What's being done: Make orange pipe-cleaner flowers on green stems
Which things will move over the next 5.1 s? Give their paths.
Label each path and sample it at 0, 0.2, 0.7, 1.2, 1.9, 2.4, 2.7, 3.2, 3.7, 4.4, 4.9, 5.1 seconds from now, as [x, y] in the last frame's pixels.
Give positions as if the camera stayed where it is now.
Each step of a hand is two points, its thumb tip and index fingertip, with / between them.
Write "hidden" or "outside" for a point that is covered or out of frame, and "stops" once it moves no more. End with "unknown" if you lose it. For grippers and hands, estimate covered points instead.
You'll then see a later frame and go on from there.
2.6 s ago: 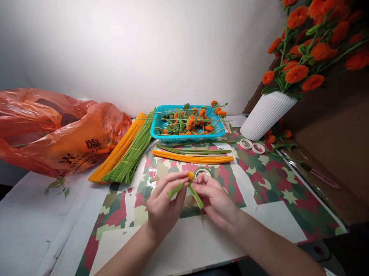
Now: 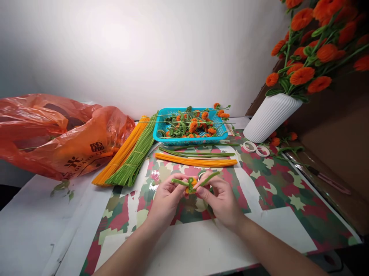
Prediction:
left hand: [189, 180]/[188, 182] [191, 183]/[192, 185] [194, 187]/[191, 178] [198, 188]/[194, 184] [190, 182]/[186, 185] [189, 196]/[192, 202] [188, 182]/[185, 187] [187, 194]/[190, 196] [187, 182]/[185, 189] [187, 190]/[185, 194] [187, 191]/[186, 195] [189, 188]/[186, 192]
right hand: [196, 186]/[194, 192] [197, 183]/[201, 197] [198, 185]/[198, 181] [200, 187]/[196, 186] [201, 189]/[193, 191] [194, 187]/[205, 186] [198, 187]/[201, 182] [193, 185]/[195, 193] [200, 185]/[198, 182] [200, 185]/[195, 190] [195, 187]/[203, 197] [199, 182]/[205, 195]

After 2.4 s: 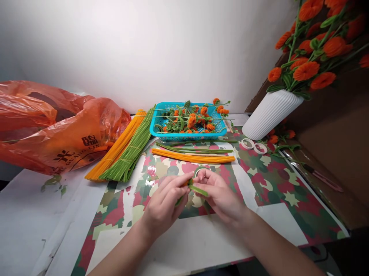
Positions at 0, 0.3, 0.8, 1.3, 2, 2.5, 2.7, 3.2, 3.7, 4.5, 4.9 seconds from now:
orange pipe-cleaner flower with green stem: [190, 185] [188, 180] [188, 181] [188, 182] [186, 180] [188, 183] [189, 182] [186, 179] [190, 182] [186, 187] [190, 194]
left hand: [186, 192]/[189, 198] [185, 178]/[182, 183] [184, 190]/[187, 193] [184, 178]/[182, 185] [184, 186]/[182, 190] [184, 187]/[183, 191] [186, 184]/[183, 189] [189, 185]/[182, 176] [192, 185]/[194, 178] [193, 190]/[185, 189] [196, 195]/[192, 193]
right hand: [191, 184]/[202, 182] [196, 183]/[198, 179] [190, 181]/[192, 190] [198, 181]/[196, 179] [197, 181]/[192, 186] [192, 184]/[200, 194] [196, 179]/[202, 192] [192, 182]/[189, 177] [193, 186]/[193, 188] [194, 190]/[185, 196] [195, 179]/[192, 175]

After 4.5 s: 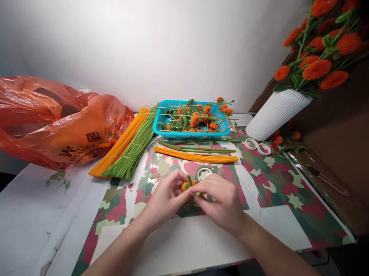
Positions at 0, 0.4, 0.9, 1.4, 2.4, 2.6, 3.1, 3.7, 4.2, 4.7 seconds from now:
orange pipe-cleaner flower with green stem: [188, 186] [193, 193] [189, 189] [191, 184] [189, 181] [189, 180] [188, 182] [190, 185] [188, 187] [187, 194]
left hand: [195, 189]/[187, 188] [199, 194]/[194, 192] [189, 184]/[188, 186] [190, 180]/[189, 183] [189, 179]/[187, 186] [187, 184]/[186, 190] [187, 179]/[182, 186] [186, 195]/[190, 204] [188, 179]/[182, 187] [191, 181]/[183, 192]
right hand: [196, 189]/[187, 195] [198, 178]/[195, 174] [193, 192]/[193, 192] [196, 183]/[199, 179] [199, 183]/[190, 185] [194, 183]/[198, 183] [199, 185]/[190, 186] [189, 185]/[193, 194] [197, 188]/[193, 186] [198, 188]/[190, 192]

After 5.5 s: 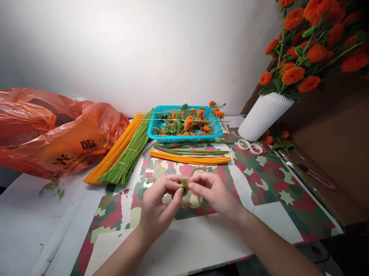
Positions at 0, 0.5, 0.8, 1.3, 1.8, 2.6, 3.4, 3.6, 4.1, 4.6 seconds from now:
orange pipe-cleaner flower with green stem: [184, 185] [184, 180] [186, 182] [185, 182] [185, 195] [188, 184] [184, 179] [184, 181] [184, 181] [185, 190]
left hand: [179, 188]/[181, 194] [186, 187]/[185, 184] [182, 192]/[187, 190] [184, 187]/[183, 183] [186, 185]/[182, 192] [181, 191]/[185, 193] [182, 185]/[181, 187] [182, 186]/[182, 188] [183, 187]/[183, 192] [184, 180]/[184, 181]
right hand: [186, 185]/[187, 190] [191, 180]/[192, 189] [190, 180]/[193, 190] [193, 181]/[193, 187] [193, 187]/[190, 195] [188, 185]/[194, 198] [189, 182]/[189, 186] [189, 180]/[192, 187] [192, 181]/[193, 189] [189, 182]/[187, 180]

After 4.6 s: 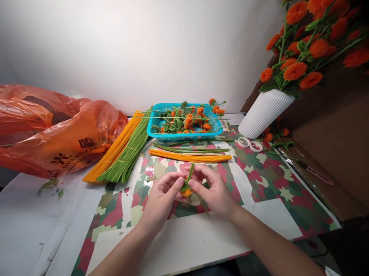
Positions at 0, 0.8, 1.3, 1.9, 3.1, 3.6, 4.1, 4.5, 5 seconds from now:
left hand: [185, 178]/[185, 179] [188, 189]/[187, 182] [183, 188]/[191, 184] [191, 193]/[192, 191] [183, 189]/[188, 185] [186, 185]/[186, 179] [191, 198]/[192, 204] [194, 190]/[191, 181] [189, 188]/[188, 180]
right hand: [189, 180]/[187, 178] [199, 187]/[193, 192] [190, 180]/[194, 183] [194, 192]/[192, 198] [193, 184]/[195, 191] [191, 193]/[187, 180] [191, 189]/[198, 197] [191, 183]/[193, 189] [192, 184]/[194, 186]

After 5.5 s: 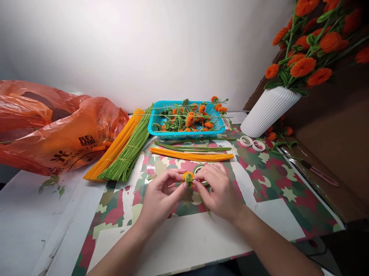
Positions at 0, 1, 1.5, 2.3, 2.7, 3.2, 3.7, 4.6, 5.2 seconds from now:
left hand: [188, 183]/[182, 184] [186, 182]/[183, 186] [184, 183]/[184, 186] [187, 180]/[183, 187] [189, 186]/[186, 191] [188, 179]/[184, 183] [190, 185]/[189, 177] [188, 181]/[190, 177] [184, 183]/[191, 181]

